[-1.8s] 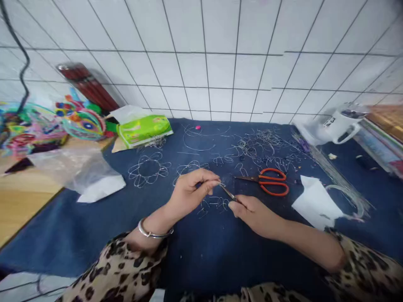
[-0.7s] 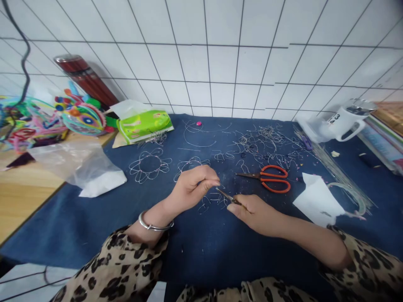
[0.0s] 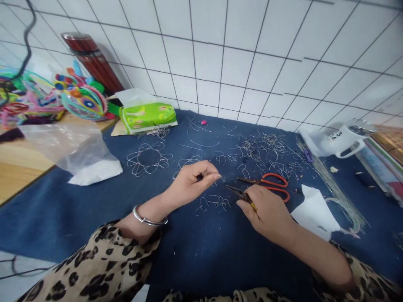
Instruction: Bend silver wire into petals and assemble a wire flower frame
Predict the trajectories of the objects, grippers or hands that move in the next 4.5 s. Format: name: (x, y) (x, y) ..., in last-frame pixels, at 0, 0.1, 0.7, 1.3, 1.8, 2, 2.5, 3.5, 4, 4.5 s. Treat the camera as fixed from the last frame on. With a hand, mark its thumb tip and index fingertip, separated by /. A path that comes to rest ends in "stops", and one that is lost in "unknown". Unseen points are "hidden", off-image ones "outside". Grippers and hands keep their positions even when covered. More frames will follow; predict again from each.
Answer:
needle-nose pliers with yellow handles: (243, 195) (244, 193) (241, 187) (241, 188) (240, 189) (240, 190) (238, 193) (237, 195) (237, 193) (237, 190)
short silver wire piece: (222, 179) (222, 178) (223, 182) (223, 183) (223, 185) (223, 186) (223, 187) (223, 188) (222, 179) (222, 181)
left hand: (218, 176)/(216, 180) (219, 176)/(215, 180) (222, 180)/(217, 186) (222, 181)/(217, 187) (222, 182)/(217, 188) (222, 181)/(220, 187) (222, 183)/(221, 187) (223, 185)/(222, 190) (220, 175)/(215, 183) (221, 175)/(218, 182)
right hand: (238, 202)/(247, 204) (240, 198)/(249, 197) (240, 196)/(251, 191) (239, 197)/(250, 191) (241, 196)/(251, 191) (240, 196)/(252, 193) (234, 200)/(245, 198) (233, 202)/(244, 203) (234, 199)/(246, 197) (236, 197)/(248, 193)

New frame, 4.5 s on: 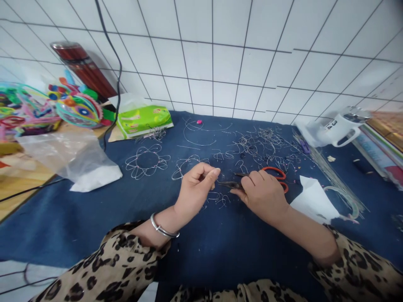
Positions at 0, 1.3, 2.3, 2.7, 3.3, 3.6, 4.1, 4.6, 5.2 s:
needle-nose pliers with yellow handles: (236, 185) (238, 179) (236, 183) (235, 187) (235, 187) (235, 191) (224, 230) (238, 185) (237, 184)
short silver wire piece: (220, 176) (222, 177) (222, 178) (221, 178) (224, 183) (224, 188) (218, 175) (222, 176) (224, 178)
left hand: (218, 170)/(216, 178) (220, 171)/(219, 175) (221, 172)/(218, 175) (220, 173)/(218, 176) (222, 179)/(221, 180) (223, 185)/(223, 186) (218, 174)/(214, 179) (218, 173)/(217, 176) (221, 178)/(221, 180)
right hand: (235, 191)/(247, 187) (239, 186)/(251, 183) (234, 191)/(243, 189) (231, 192)/(241, 194) (236, 192)/(245, 188) (234, 196)/(243, 193) (232, 216)/(239, 214) (237, 190)/(247, 187) (237, 189)/(248, 187)

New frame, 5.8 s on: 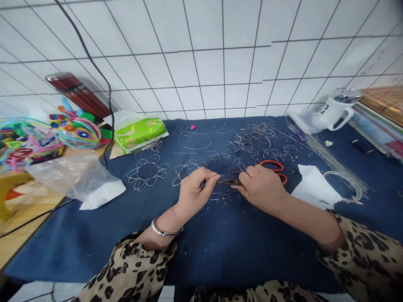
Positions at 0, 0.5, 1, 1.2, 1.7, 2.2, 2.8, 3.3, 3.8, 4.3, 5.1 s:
needle-nose pliers with yellow handles: (234, 181) (233, 181) (235, 182) (234, 182) (234, 182) (234, 182) (231, 185) (233, 189) (233, 188) (233, 191) (237, 206)
left hand: (217, 178)/(216, 180) (215, 176)/(213, 179) (214, 173)/(213, 176) (216, 177)/(216, 178) (216, 178)/(216, 180) (216, 173)/(213, 180) (213, 173)/(209, 179) (213, 181)/(214, 181) (215, 181)/(218, 183) (218, 182)/(221, 184) (221, 184)/(228, 184)
right hand: (234, 185)/(246, 182) (234, 185)/(243, 183) (232, 188)/(244, 185) (233, 188)/(244, 184) (234, 187)/(244, 184) (240, 180)/(247, 181) (227, 191)/(239, 193) (228, 195)/(238, 199) (230, 193)/(240, 194) (233, 196)/(240, 193) (239, 205)/(238, 204)

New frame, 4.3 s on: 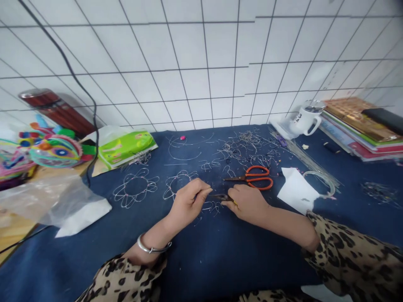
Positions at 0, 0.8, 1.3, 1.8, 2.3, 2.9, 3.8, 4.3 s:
needle-nose pliers with yellow handles: (224, 197) (229, 211) (223, 205) (223, 213) (224, 210) (229, 201) (225, 203) (223, 205)
left hand: (209, 190)/(212, 191) (212, 191)/(219, 190) (216, 199)/(223, 199) (219, 202)/(221, 207) (220, 206)/(227, 209) (219, 206)/(223, 213) (231, 151)/(234, 147) (225, 145)/(229, 144)
right hand: (224, 202)/(232, 198) (230, 210)/(230, 209) (226, 207)/(227, 204) (230, 214)/(230, 213) (232, 213)/(235, 213) (231, 205)/(231, 204) (228, 209)/(230, 207) (228, 211)/(230, 209)

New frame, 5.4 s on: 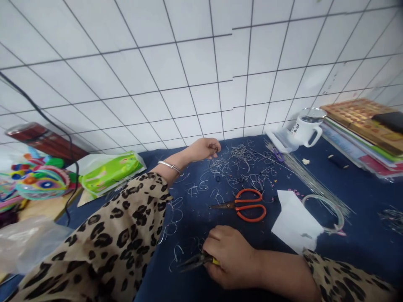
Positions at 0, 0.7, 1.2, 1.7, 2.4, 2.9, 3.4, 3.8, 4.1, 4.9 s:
left hand: (215, 154)/(220, 153) (217, 158)/(221, 152) (218, 174)/(224, 163) (214, 163)/(217, 161) (215, 153)/(216, 152) (214, 155)/(215, 154) (229, 163)/(228, 163) (231, 164)/(230, 166) (235, 166)/(235, 167) (235, 166)/(237, 166)

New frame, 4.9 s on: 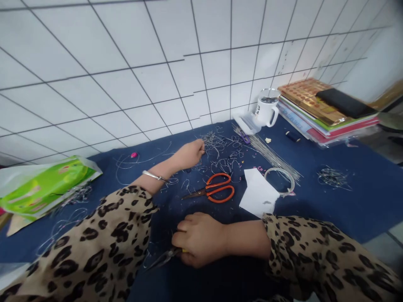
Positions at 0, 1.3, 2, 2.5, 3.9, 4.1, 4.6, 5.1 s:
needle-nose pliers with yellow handles: (171, 253) (174, 256) (174, 257) stops
left hand: (202, 152)/(204, 153) (245, 189)/(247, 193) (217, 155)/(216, 156) (212, 150)/(212, 146) unknown

